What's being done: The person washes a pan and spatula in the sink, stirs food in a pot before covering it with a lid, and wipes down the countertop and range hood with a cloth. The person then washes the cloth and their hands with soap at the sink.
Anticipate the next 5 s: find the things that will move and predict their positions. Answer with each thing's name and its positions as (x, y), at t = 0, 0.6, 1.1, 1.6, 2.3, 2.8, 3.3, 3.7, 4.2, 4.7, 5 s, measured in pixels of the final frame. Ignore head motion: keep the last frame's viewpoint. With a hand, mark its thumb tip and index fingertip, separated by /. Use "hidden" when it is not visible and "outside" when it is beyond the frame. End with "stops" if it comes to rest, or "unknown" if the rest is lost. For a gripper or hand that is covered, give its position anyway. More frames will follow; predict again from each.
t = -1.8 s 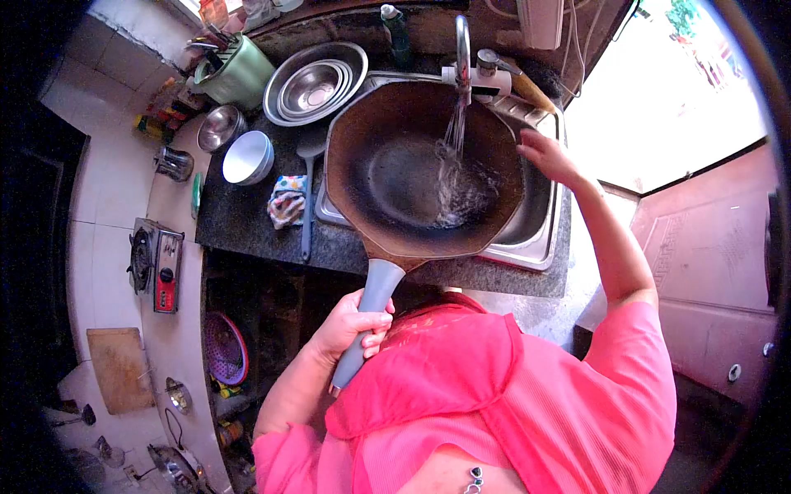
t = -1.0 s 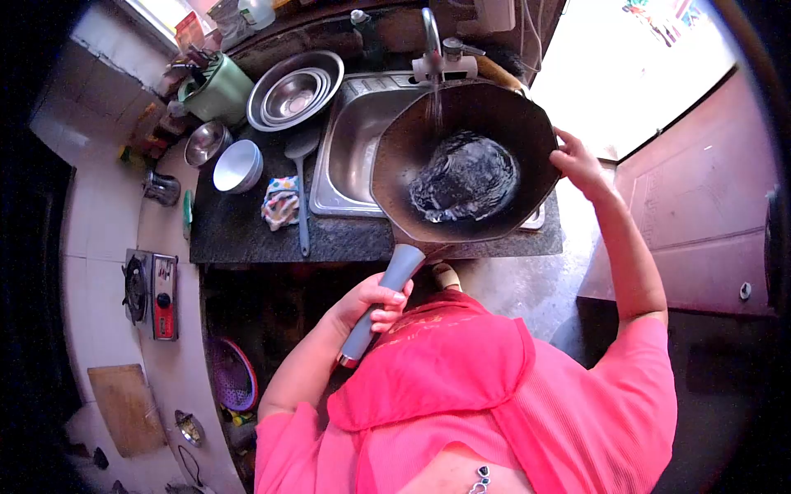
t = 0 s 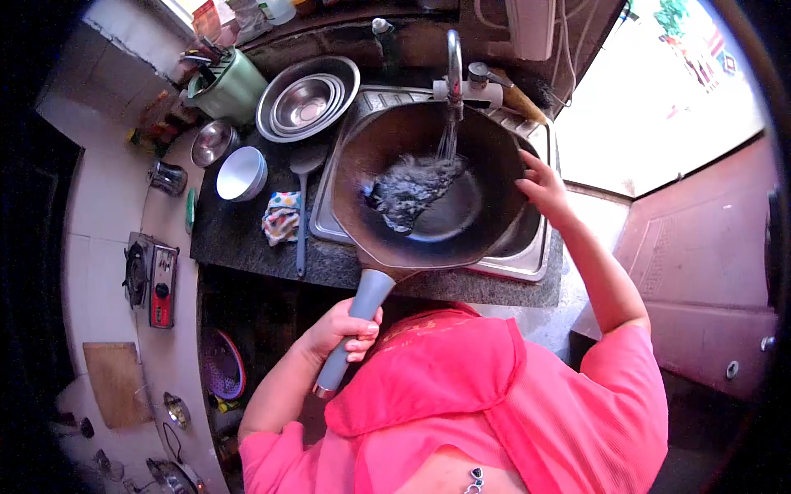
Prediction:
dark wok with gray handle: (428, 186) (341, 112) (354, 83) (129, 211) (109, 276) stops
gray spatula: (303, 200) (303, 200) (303, 200) (303, 200) (303, 200) (303, 200) (298, 187) (401, 191) (449, 171) (443, 211) (433, 212)
metal faucet lever: (488, 75) (487, 73) (474, 95) hidden hidden hidden (491, 79) stops
left hand: (375, 329)/(377, 320) (343, 284)/(329, 271) (320, 290)/(309, 272) (151, 319)/(155, 313) (118, 306)/(120, 307) (167, 280)/(173, 275) (310, 185)/(300, 182) (415, 181)/(410, 182) (446, 150)/(452, 153) (454, 187)/(455, 184) (440, 198)/(436, 190)
right hand: (521, 185)/(521, 154) (495, 77)/(507, 58) (462, 107)/(475, 84) (443, 173)/(453, 169) (404, 220)/(413, 214) (405, 214)/(418, 210) (488, 93)/(486, 78) (498, 87)/(493, 67) (484, 144)/(481, 136) (445, 150)/(443, 158) (458, 159)/(454, 155)

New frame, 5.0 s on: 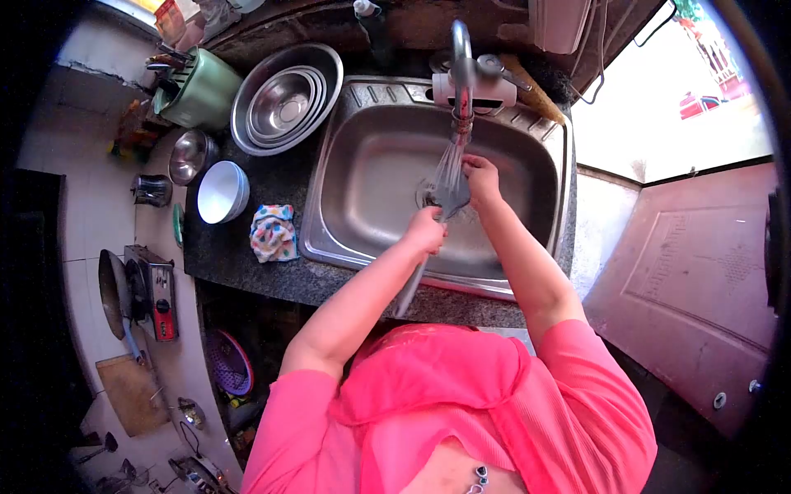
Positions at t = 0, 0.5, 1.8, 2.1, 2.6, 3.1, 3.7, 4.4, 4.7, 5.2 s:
gray spatula: (433, 231) (420, 248) (357, 274) (277, 397) (208, 412) (114, 461) (99, 472) (103, 464) (107, 467) (109, 466)
left hand: (441, 215)/(437, 202) (447, 216)/(442, 216) (371, 282)/(367, 256) (274, 382)/(281, 374) (220, 437)/(221, 427) (203, 470)/(204, 465) (223, 491)/(222, 488) (227, 484)/(226, 487) (227, 480)/(228, 483) (223, 474)/(224, 474)
right hand: (462, 162)/(458, 156) (435, 199)/(431, 169) (451, 219)/(430, 190) (268, 361)/(239, 356) (215, 394)/(208, 389) (114, 455)/(108, 460) unknown

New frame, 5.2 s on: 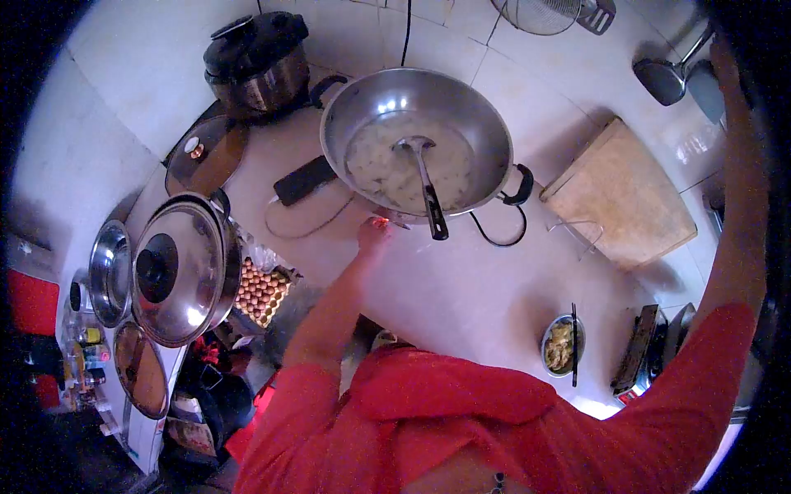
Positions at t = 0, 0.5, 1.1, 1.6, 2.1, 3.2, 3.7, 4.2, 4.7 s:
gray spatula: (709, 72) (721, 82) hidden hidden (646, 26) (646, 26) (646, 26) (646, 26) hidden
steel ladle with black handle: (424, 173) (424, 173) (424, 173) (424, 173) (424, 173) (437, 165) (469, 119) (416, 163) (460, 139)
left hand: (386, 223)/(387, 227) (391, 221)/(391, 227) (372, 216)/(380, 227) (382, 218)/(384, 226) (380, 215)/(380, 216) (389, 214)/(387, 227) (390, 214)/(387, 228) (391, 222)/(389, 229) (389, 215)/(388, 228)

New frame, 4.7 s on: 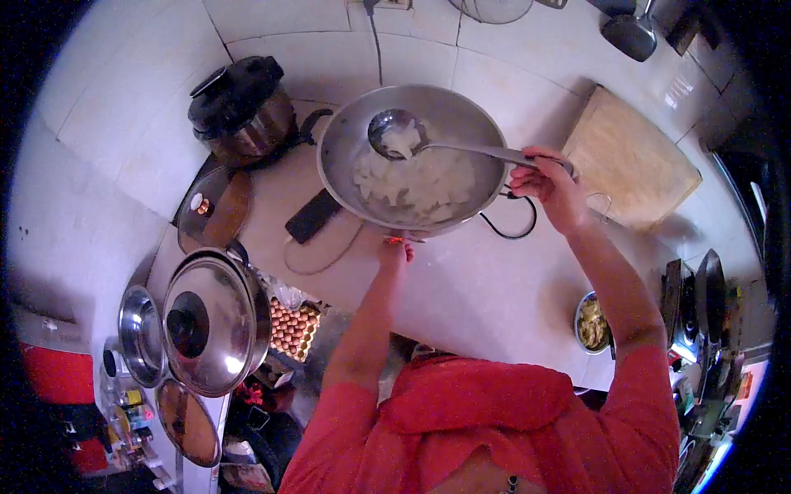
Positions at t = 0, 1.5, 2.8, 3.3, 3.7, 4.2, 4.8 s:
steel ladle with black handle: (451, 146) (448, 199) (489, 161) (487, 156) (487, 154) (489, 147) (482, 153)
right hand: (541, 160)/(524, 151) (506, 186)/(496, 187) (579, 203)/(566, 193) (586, 208)/(572, 195) (586, 209)/(570, 196) (551, 220)/(544, 212) (542, 221)/(535, 212)

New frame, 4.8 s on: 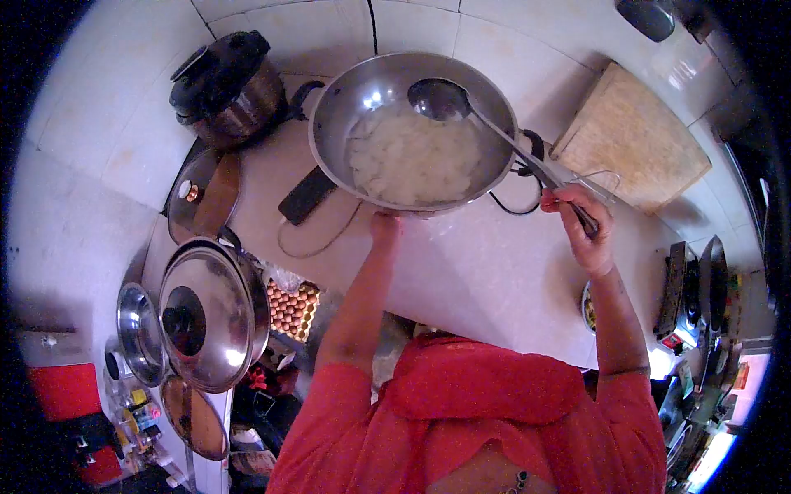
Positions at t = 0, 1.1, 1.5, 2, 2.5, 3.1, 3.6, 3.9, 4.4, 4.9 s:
steel ladle with black handle: (492, 126) (442, 149) (468, 152) (441, 169) stops
tinted glass lid with copper knob: (204, 195) (204, 195) (204, 195) (204, 195) (204, 195) (204, 195) (204, 195) (204, 195) (201, 199) (159, 182)
left hand: (391, 207)/(394, 214) (394, 236)/(396, 240) (404, 243)/(406, 247) (447, 264)/(448, 269) (537, 300)/(536, 304) (574, 338)/(572, 339) (239, 284)/(231, 278) (183, 191)/(175, 188) (189, 188)/(183, 183) (139, 179)/(137, 182)
right hand: (563, 206)/(556, 196) (511, 136)/(500, 135) (511, 211)/(499, 189) (539, 291)/(532, 254) (716, 352)/(723, 343) (709, 375)/(717, 362) (677, 337)/(677, 327) (557, 342)/(551, 334) (470, 319)/(471, 306) (477, 314)/(477, 304)

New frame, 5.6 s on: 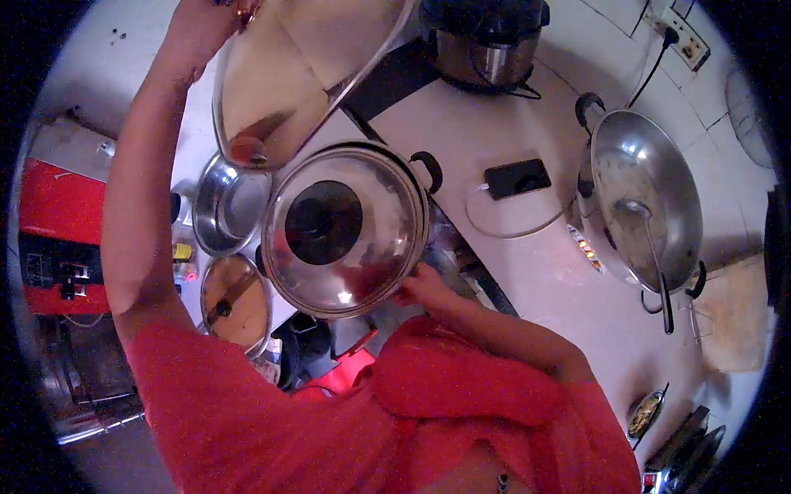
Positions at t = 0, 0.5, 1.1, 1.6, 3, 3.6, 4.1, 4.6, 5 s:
tinted glass lid with copper knob: (303, 68) (319, 70) (729, 379) hidden hidden hidden hidden hidden hidden
small steel bowl of food with chopsticks: (644, 415) (644, 415) (644, 415) (644, 415) (644, 415) (644, 415) (658, 416) (665, 415) (665, 415)
left hand: outside (233, 43)/(237, 9) unknown
right hand: (394, 275)/(390, 274) (434, 262)/(428, 277) (575, 482)/(570, 476) outside outside (632, 448)/(629, 441) (650, 426)/(649, 419) (616, 413)/(612, 403) (463, 221)/(469, 195)

